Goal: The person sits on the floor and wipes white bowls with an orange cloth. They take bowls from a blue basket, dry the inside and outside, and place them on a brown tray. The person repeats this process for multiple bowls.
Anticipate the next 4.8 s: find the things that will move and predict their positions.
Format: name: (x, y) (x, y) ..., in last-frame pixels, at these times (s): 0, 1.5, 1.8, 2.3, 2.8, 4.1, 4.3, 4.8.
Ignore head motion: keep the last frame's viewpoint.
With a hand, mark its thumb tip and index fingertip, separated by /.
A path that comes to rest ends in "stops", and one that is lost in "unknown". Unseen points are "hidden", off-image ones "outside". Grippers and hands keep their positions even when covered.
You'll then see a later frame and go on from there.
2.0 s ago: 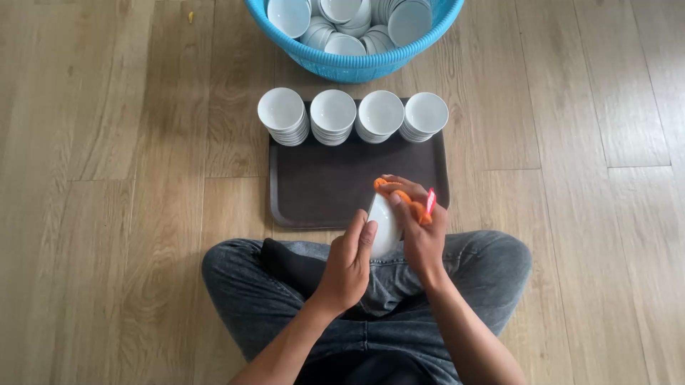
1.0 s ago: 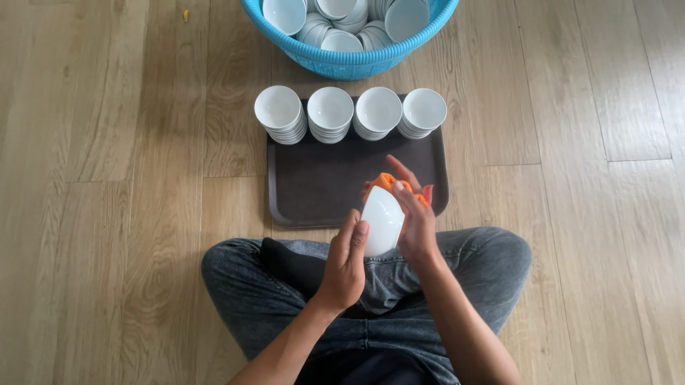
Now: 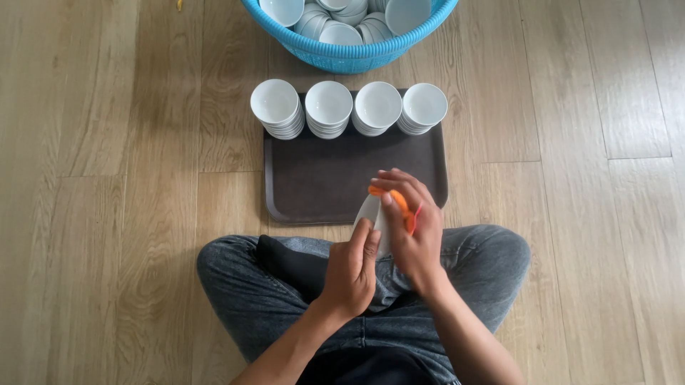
white bowl: (374, 224) (379, 210) (368, 217) (384, 249) (370, 220) (372, 241) (360, 235) (378, 223)
orange cloth: (396, 203) (382, 233) (403, 235) (378, 220) (382, 242) (404, 219) (401, 245) (412, 236)
left hand: (375, 235)/(374, 250) (348, 212)/(353, 199) (331, 204)/(349, 193) (364, 225)/(385, 216) (346, 204)/(361, 212) (334, 211)/(346, 225) (325, 209)/(345, 217) (371, 223)/(375, 200)
right hand: (387, 192)/(371, 185) (361, 271)/(356, 229) (414, 249)/(432, 213) (383, 202)/(363, 196) (370, 267)/(363, 250) (426, 210)/(398, 199) (413, 240)/(395, 222) (388, 231)/(397, 210)

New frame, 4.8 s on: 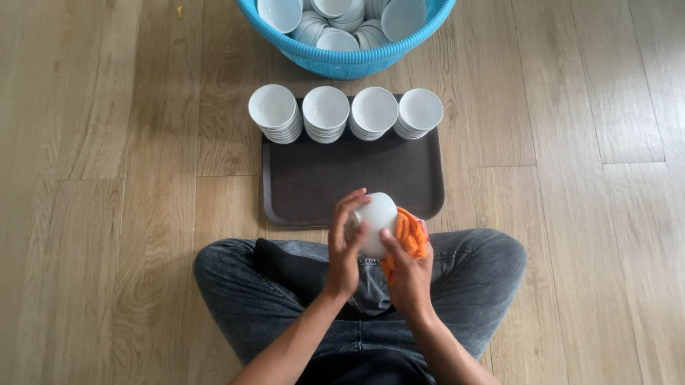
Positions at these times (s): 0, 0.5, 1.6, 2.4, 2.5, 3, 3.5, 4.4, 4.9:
white bowl: (374, 225) (348, 229) (350, 217) (355, 228) (357, 226) (356, 219) (417, 145) (424, 111) (423, 110)
orange cloth: (408, 237) (371, 222) (393, 220) (364, 254) (375, 256) (376, 277) (411, 203) (420, 162) (390, 200)
left hand: (366, 224)/(371, 202) (331, 198)/(361, 208) (328, 192)/(345, 198) (338, 194)/(362, 193) (338, 193)/(364, 190) (331, 189)/(359, 199) (309, 247)/(304, 249) (305, 248)/(302, 262) (338, 230)/(341, 225)
right hand: (384, 233)/(393, 212) (369, 251)/(347, 239) (384, 229)/(393, 222) (368, 267)/(372, 261) (383, 262)/(385, 263) (366, 255)/(359, 242) (413, 176)/(408, 171) (412, 133)/(413, 129) (417, 177)/(408, 172)

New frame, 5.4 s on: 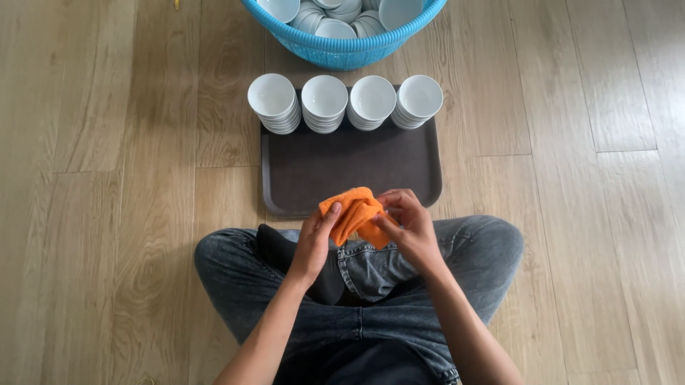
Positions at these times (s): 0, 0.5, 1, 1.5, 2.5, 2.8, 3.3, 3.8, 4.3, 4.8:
orange cloth: (355, 216) (363, 265) (373, 293) (367, 331) (376, 223) (361, 173) (356, 173) (353, 171) (345, 172) (335, 197)
left hand: (342, 204)/(357, 200) (373, 245)/(371, 263) (321, 257)/(344, 278) (363, 326)/(384, 265) (344, 241)/(336, 228) (316, 146)/(322, 145) (328, 175)/(325, 161) (316, 171)/(306, 181) (310, 171)/(313, 141) (345, 190)/(331, 183)
right hand: (370, 219)/(374, 203) (364, 263)/(364, 241) (420, 260)/(414, 264) (377, 307)/(389, 301) (421, 218)/(405, 201) (428, 144)/(420, 141) (383, 154)/(380, 152) (411, 162)/(395, 152) (389, 149)/(392, 126) (361, 182)/(349, 170)

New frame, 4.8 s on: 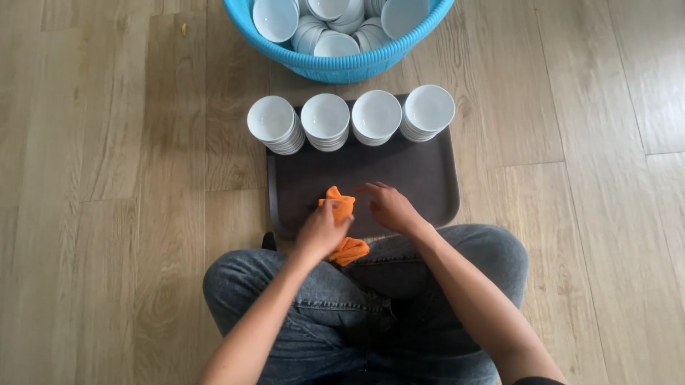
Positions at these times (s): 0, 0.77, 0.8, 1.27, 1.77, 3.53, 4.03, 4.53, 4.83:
orange cloth: (341, 222) (344, 206) (347, 202) (352, 178) (367, 172) (365, 193) stops
left hand: (351, 215)/(338, 207) (326, 209)/(339, 195) (323, 209)/(336, 193) (314, 177)/(313, 177) (355, 178)/(377, 182) unknown
right hand: (369, 204)/(357, 192) (360, 210)/(356, 199) (363, 207)/(359, 197) (388, 161)/(396, 168) (360, 190)/(375, 151) (369, 187)/(371, 188) (365, 188)/(364, 184) (367, 187)/(369, 185) (361, 187)/(361, 188)

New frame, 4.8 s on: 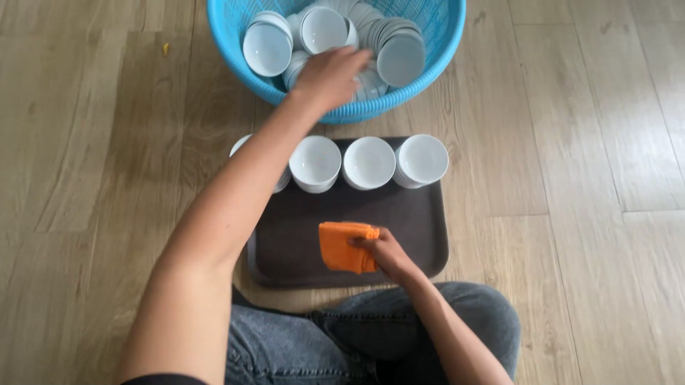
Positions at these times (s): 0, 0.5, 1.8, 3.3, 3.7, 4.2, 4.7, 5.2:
orange cloth: (348, 247) (344, 243) (360, 225) (349, 228) (341, 258) (352, 224) (335, 251) (366, 219)
white bowl: (330, 94) (332, 91) (295, 216) (328, 237) (333, 232) (328, 235) (339, 241) (326, 231)
left hand: (361, 88)/(369, 72) (335, 108)/(325, 104) (274, 187)/(305, 197) (317, 209)/(332, 214) (322, 210)/(329, 210) (316, 206)/(331, 215) (325, 210)/(336, 219) (315, 203)/(333, 211)
right hand: (348, 239)/(348, 240) (346, 237)/(337, 227) (363, 221)/(361, 214) (356, 256)/(329, 229) (334, 260)/(320, 241) (361, 250)/(355, 211) (336, 263)/(332, 264) (376, 229)/(366, 206)

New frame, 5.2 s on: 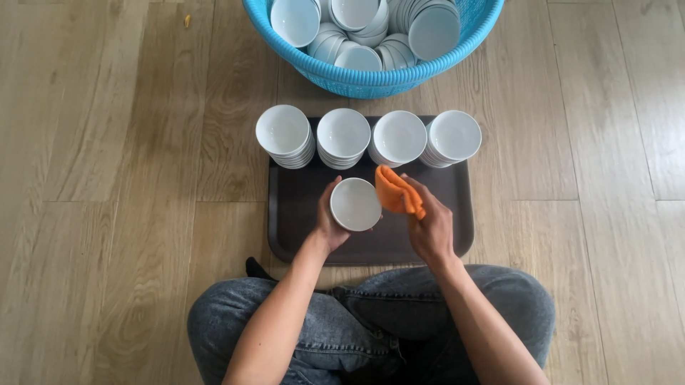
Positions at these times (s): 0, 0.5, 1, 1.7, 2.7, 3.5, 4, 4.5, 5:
orange cloth: (398, 192) (380, 211) (398, 216) (373, 212) (381, 225) (392, 194) (386, 197) (372, 207) (391, 201)
white bowl: (355, 204) (358, 207) (370, 202) (368, 206) (358, 201) (373, 204) (374, 213) (354, 186) (376, 210)
left hand: (343, 177)/(360, 186) (344, 181)/(353, 189) (370, 190)/(371, 177) (354, 184)/(362, 187) (346, 175)/(362, 170) (361, 190)/(374, 195) (363, 196)/(374, 194) (332, 176)/(352, 174) (362, 194)/(376, 212)
right hand: (408, 203)/(399, 179) (384, 237)/(358, 212) (408, 197)/(396, 198) (367, 220)/(366, 216) (368, 236)/(363, 215) (379, 210)/(382, 175) (371, 213)/(372, 178) (355, 234)/(366, 193) (380, 225)/(382, 180)

